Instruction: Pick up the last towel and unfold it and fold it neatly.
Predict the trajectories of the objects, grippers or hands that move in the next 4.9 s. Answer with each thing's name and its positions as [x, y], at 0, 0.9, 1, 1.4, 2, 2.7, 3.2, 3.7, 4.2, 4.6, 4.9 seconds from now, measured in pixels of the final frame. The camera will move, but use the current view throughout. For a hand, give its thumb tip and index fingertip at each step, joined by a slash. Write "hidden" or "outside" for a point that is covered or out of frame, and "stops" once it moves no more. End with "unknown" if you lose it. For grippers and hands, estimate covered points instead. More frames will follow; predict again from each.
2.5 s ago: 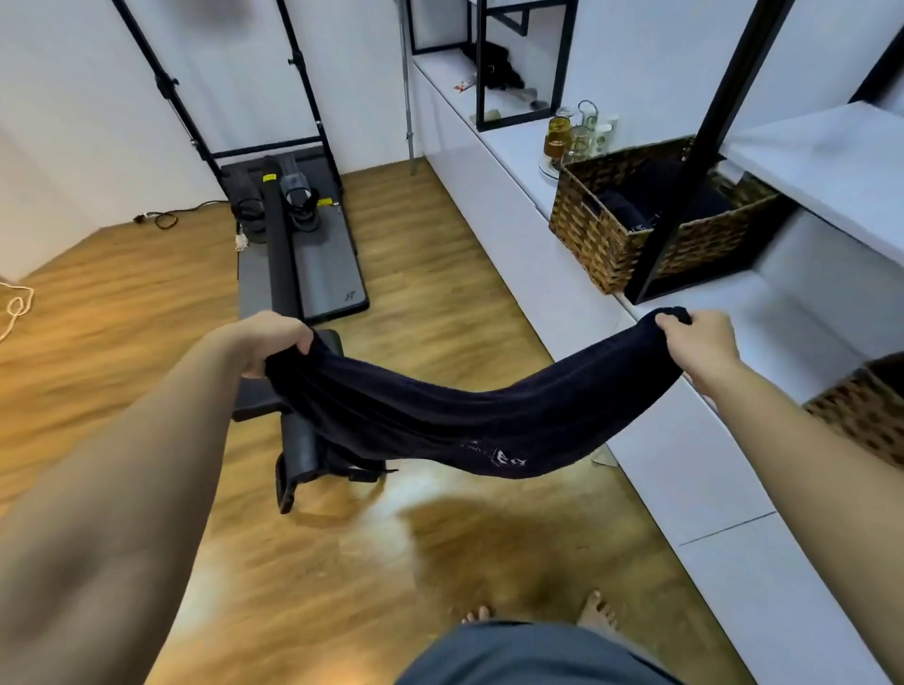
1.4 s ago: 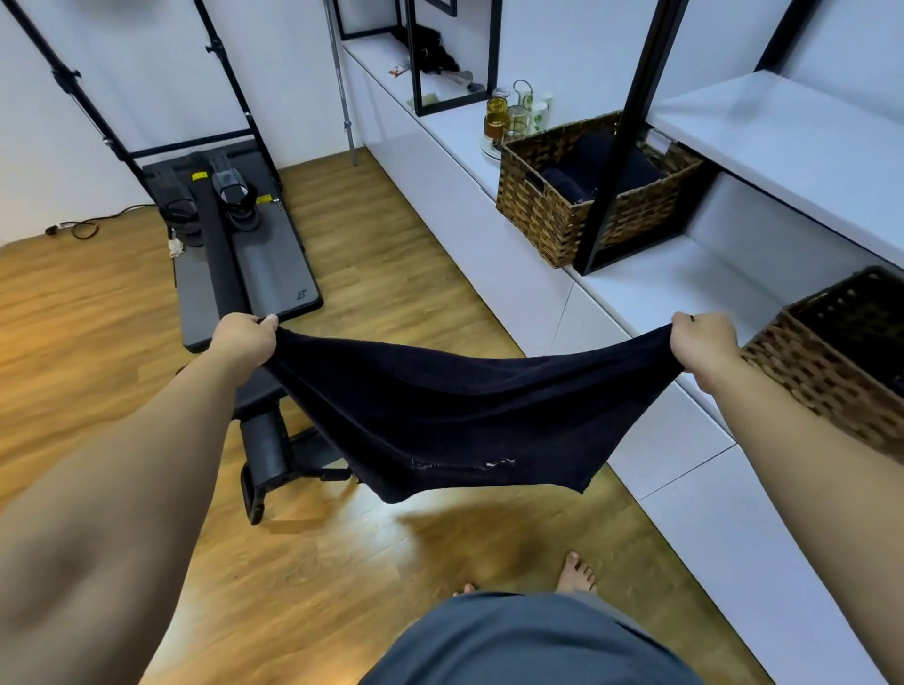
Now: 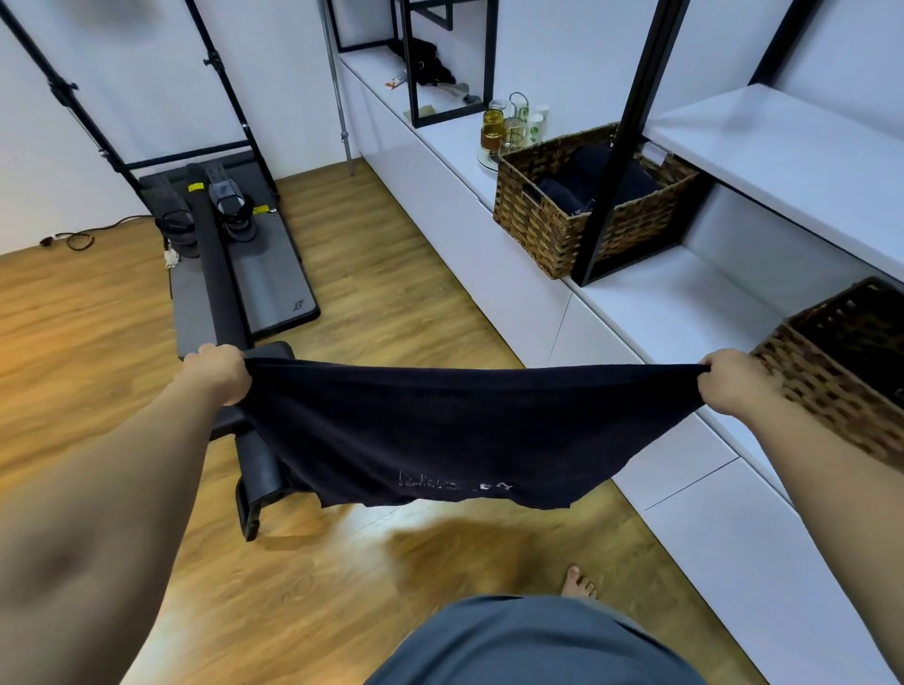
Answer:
dark navy towel: [466, 431] [498, 330] [492, 331] [500, 301] [507, 325] [475, 386] [458, 359] [454, 347] [446, 340] [431, 311] [439, 295]
left hand: [231, 372]/[230, 384] [267, 247]/[284, 271] [288, 263]/[302, 277] [335, 270]/[331, 280] [496, 307]/[485, 310] [469, 298]/[480, 302] [432, 257]/[439, 254] [424, 221]/[434, 219] [406, 219]/[420, 214] [313, 215]/[330, 209] [286, 193]/[299, 185]
right hand: [712, 380]/[704, 388] [721, 273]/[704, 299] [702, 274]/[687, 296] [666, 264]/[662, 280] [515, 294]/[523, 302] [540, 295]/[530, 288] [501, 372]/[507, 371] [486, 368]/[481, 362] [531, 360]/[522, 357] [551, 254]/[547, 261] [535, 216]/[529, 223]

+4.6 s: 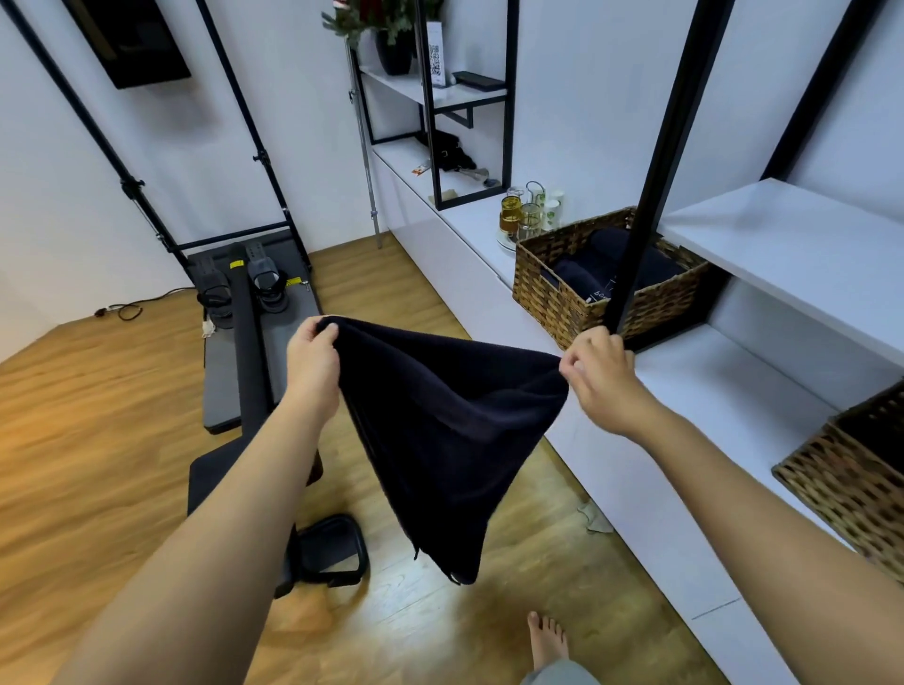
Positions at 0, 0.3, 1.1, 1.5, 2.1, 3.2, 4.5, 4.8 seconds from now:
dark navy towel: [445, 424] [453, 412] [425, 421] [423, 410] [487, 416] outside outside outside
left hand: [332, 329]/[348, 325] [308, 308]/[321, 299] [350, 292]/[365, 289] [277, 291]/[293, 283] [358, 279]/[360, 280] outside outside outside
right hand: [569, 363]/[565, 371] [549, 341]/[543, 350] [543, 427]/[556, 418] [527, 360]/[535, 386] [626, 324]/[638, 274] unknown

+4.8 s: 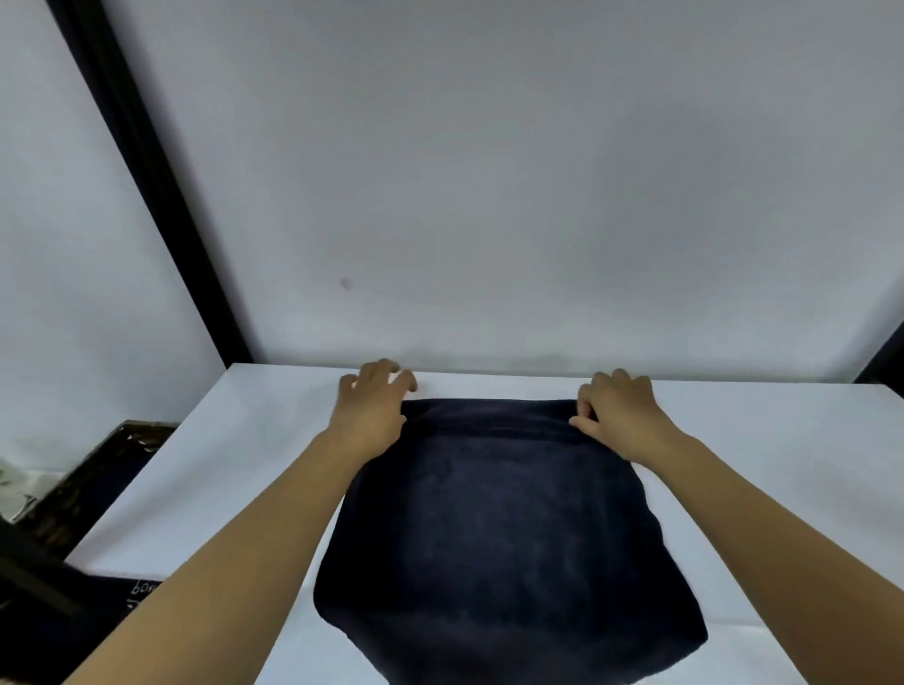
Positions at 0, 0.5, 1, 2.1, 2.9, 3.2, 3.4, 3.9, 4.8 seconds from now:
dark navy towel: [501, 537] [502, 522] [505, 515] [507, 525] [503, 548] [502, 552] [501, 520] [503, 536] [512, 528]
left hand: [397, 414]/[411, 401] [442, 420]/[443, 398] [439, 422]/[444, 414] [446, 437]/[455, 421] [460, 451]/[470, 423] [460, 479]/[456, 447] [448, 436]/[455, 410] [465, 443]/[478, 420] [454, 451]/[456, 410]
right hand: [571, 415]/[579, 412] [556, 429]/[552, 409] [574, 421]/[572, 408] [554, 446]/[557, 420] [545, 459]/[543, 398] [541, 487]/[552, 447] [549, 457]/[554, 417] [550, 457]/[539, 443] [528, 449]/[553, 422]

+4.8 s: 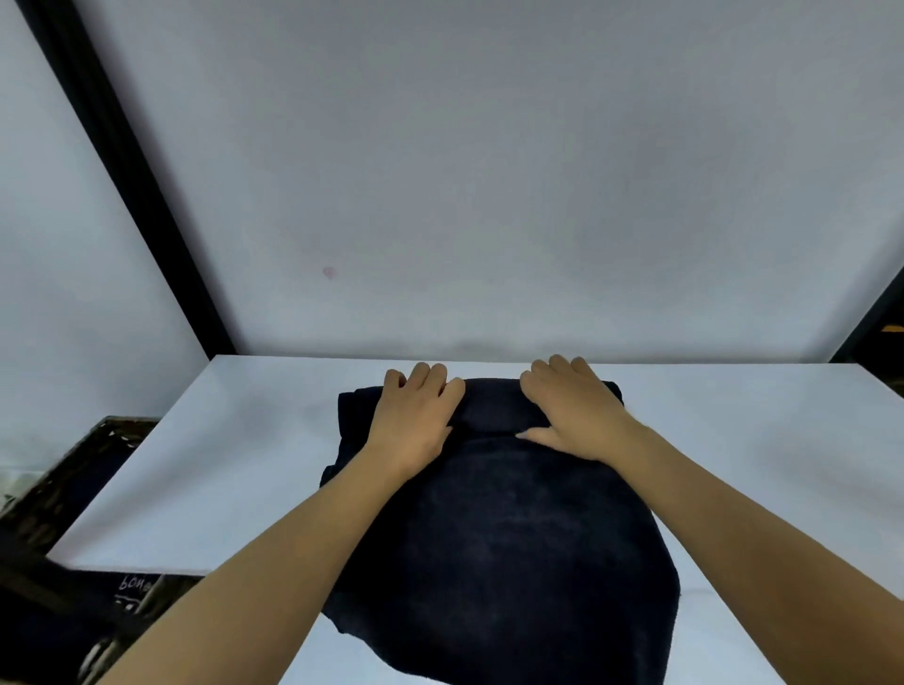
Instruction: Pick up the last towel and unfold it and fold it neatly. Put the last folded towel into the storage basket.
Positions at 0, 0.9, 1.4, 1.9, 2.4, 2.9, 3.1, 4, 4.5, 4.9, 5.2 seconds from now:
dark navy towel: [500, 508] [494, 503] [498, 495] [505, 477] [485, 470] [487, 493] [505, 507] outside outside outside [17, 525]
left hand: [442, 436]/[443, 395] [461, 429]/[452, 385] [454, 435]/[457, 392] [473, 443]/[473, 391] [466, 468]/[453, 413] [436, 511]/[419, 462] [436, 536]/[416, 456] outside outside outside outside
right hand: [515, 431]/[539, 404] [515, 442]/[535, 404] [515, 444]/[531, 402] [514, 457]/[523, 395] [520, 487]/[526, 410] [526, 536]/[541, 439] [578, 512]/[582, 449] outside/[442, 598] outside outside/[15, 550] [80, 514]/[138, 496]

